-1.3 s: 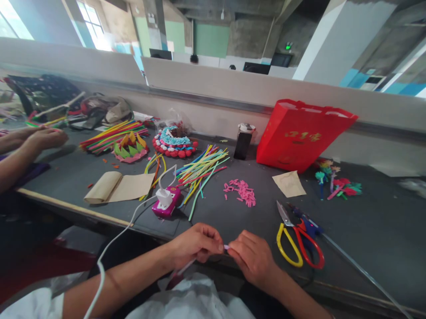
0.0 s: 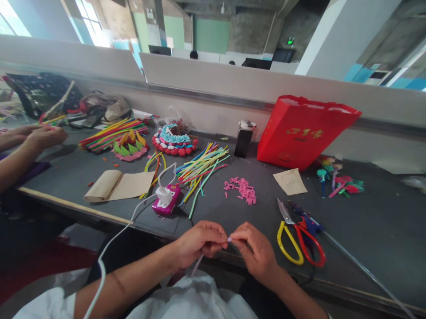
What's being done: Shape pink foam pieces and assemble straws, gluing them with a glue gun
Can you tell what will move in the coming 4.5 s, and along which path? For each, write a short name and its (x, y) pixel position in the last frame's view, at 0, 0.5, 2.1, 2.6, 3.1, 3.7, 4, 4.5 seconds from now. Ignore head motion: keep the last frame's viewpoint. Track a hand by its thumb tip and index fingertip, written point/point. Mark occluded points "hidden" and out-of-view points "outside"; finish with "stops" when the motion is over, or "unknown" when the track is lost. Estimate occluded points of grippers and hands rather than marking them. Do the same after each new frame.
pale pink pipe cleaner: (206, 249) (207, 246) (200, 229) (234, 234) (212, 209) (201, 196) (201, 188) (194, 181)
red and yellow handled scissors: (294, 226) (294, 226) (295, 226) (249, 224) (260, 219) (252, 222) (243, 241) (240, 251)
left hand: (227, 240)/(226, 246) (227, 237)/(228, 243) (216, 213)/(219, 214) (232, 233)/(231, 240) (230, 230)/(233, 228) (223, 208)/(224, 212) (216, 203)/(215, 203) (216, 206)/(215, 204)
right hand: (237, 241)/(232, 242) (238, 238)/(233, 239) (287, 238)/(292, 228) (237, 232)/(245, 213) (243, 223)/(250, 211) (239, 225)/(244, 212) (236, 248)/(241, 229) (235, 259)/(239, 239)

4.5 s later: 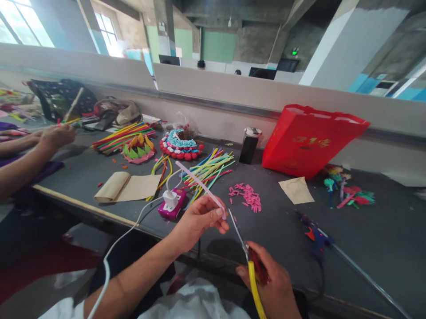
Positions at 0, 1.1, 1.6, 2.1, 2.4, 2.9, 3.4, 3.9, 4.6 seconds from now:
pale pink pipe cleaner: (202, 185) (212, 184) (213, 183) (210, 187) (213, 193) (218, 199) (215, 197) (212, 195) (213, 193)
red and yellow handled scissors: (248, 259) (248, 258) (251, 254) (249, 254) (250, 253) (252, 250) (248, 256) (245, 261) (246, 259)
left hand: (224, 212)/(222, 210) (225, 217)/(221, 211) (227, 216)/(227, 213) (223, 209)/(222, 214) (223, 210)/(220, 217) (222, 215)/(221, 219) (221, 220)/(219, 222) (222, 225)/(217, 224) (223, 222)/(218, 218)
right hand: (241, 267)/(245, 246) (242, 267)/(246, 248) (247, 264)/(252, 242) (247, 267)/(252, 241) (250, 266)/(254, 239) (256, 265)/(256, 237) (257, 264)/(249, 243) (254, 271)/(244, 252) (249, 270)/(247, 249)

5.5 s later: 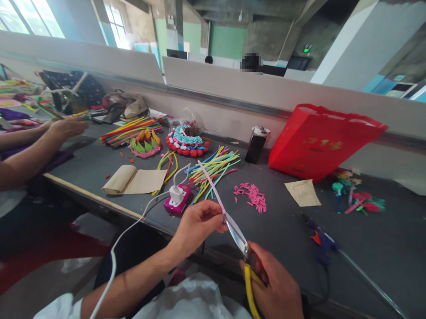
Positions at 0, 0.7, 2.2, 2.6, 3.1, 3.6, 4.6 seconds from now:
pale pink pipe cleaner: (214, 189) (218, 191) (219, 191) (219, 191) (224, 195) (223, 190) (243, 197)
red and yellow handled scissors: (248, 257) (253, 257) (251, 270) (253, 275) (251, 278) (249, 282) (243, 287)
left hand: (229, 218)/(224, 214) (235, 221)/(230, 218) (235, 224)/(231, 224) (235, 225)/(231, 226) (234, 226)/(229, 226) (232, 223)/(230, 224) (229, 228)/(229, 219)
right hand: (249, 266)/(248, 247) (254, 272)/(257, 247) (243, 282)/(242, 262) (243, 285)/(240, 267) unknown

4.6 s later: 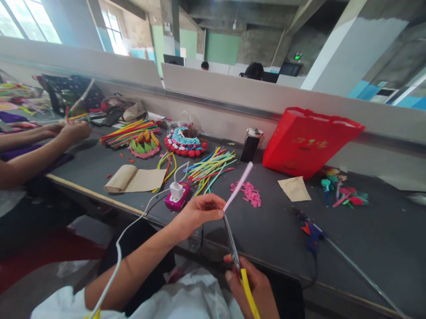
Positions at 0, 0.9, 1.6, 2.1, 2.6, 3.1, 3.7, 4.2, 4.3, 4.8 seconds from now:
pale pink pipe cleaner: (238, 189) (213, 195) (215, 193) (210, 192) (218, 199) (221, 207) (229, 229) (219, 237) stops
red and yellow handled scissors: (238, 268) (237, 258) (238, 266) (241, 268) (279, 233) (283, 230) stops
left hand: (225, 215)/(226, 208) (224, 206)/(221, 216) (226, 209)/(223, 217) (220, 202)/(220, 212) (225, 207)/(225, 214) (232, 217)/(230, 227) (239, 229)/(240, 235) (240, 224)/(236, 233) (240, 226)/(236, 233) (240, 227)/(238, 230)
right hand: (227, 272)/(226, 262) (239, 265)/(238, 249) (225, 273)/(222, 270) (233, 276)/(229, 271) (279, 241)/(283, 229) (244, 227)/(240, 229) (246, 231)/(244, 237) (245, 232)/(243, 236) stops

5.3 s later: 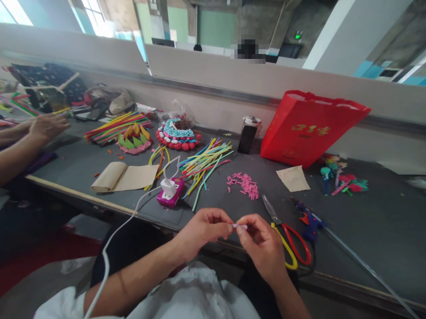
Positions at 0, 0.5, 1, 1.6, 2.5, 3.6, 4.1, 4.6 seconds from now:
pale pink pipe cleaner: (233, 226) (214, 237) (212, 236) (213, 238) (232, 229) (231, 232) (231, 230) (233, 230)
left hand: (237, 227)/(234, 230) (238, 229)/(234, 231) (236, 228)/(230, 230) (235, 230)/(229, 233) stops
right hand: (241, 228)/(239, 229) (239, 227)/(238, 229) (238, 228)/(237, 229) (236, 232)/(235, 233) (235, 232)/(233, 233) (234, 234)/(233, 237) (233, 229)/(234, 230) (232, 232)/(234, 233)

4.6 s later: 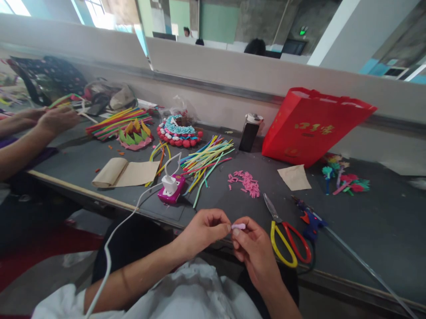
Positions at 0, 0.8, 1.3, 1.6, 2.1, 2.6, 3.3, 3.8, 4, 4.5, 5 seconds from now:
pale pink pipe cleaner: (235, 227) (235, 231) (237, 239) (237, 235) (225, 217) (218, 205) (223, 205) stops
mint green pipe cleaner: (202, 183) (202, 183) (202, 183) (202, 183) (202, 183) (202, 180) (211, 170) (214, 178) (238, 183) (210, 238) (206, 246)
left hand: (235, 227)/(230, 233) (232, 233)/(230, 239) (238, 239)/(232, 247) (238, 236)/(232, 244) (231, 228)/(227, 234) (214, 170)/(213, 170) (219, 154)/(217, 157) (234, 159)/(230, 163) (250, 185)/(245, 188) (231, 224)/(228, 230) (223, 219)/(226, 221)
right hand: (233, 230)/(235, 230) (237, 230)/(237, 232) (240, 233)/(238, 242) (241, 230)/(238, 237) (233, 224)/(231, 231) (237, 211)/(235, 212) (238, 212)/(240, 202) (256, 204)/(258, 190) (256, 196)/(252, 180) (245, 216)/(238, 212) (234, 235)/(226, 233)

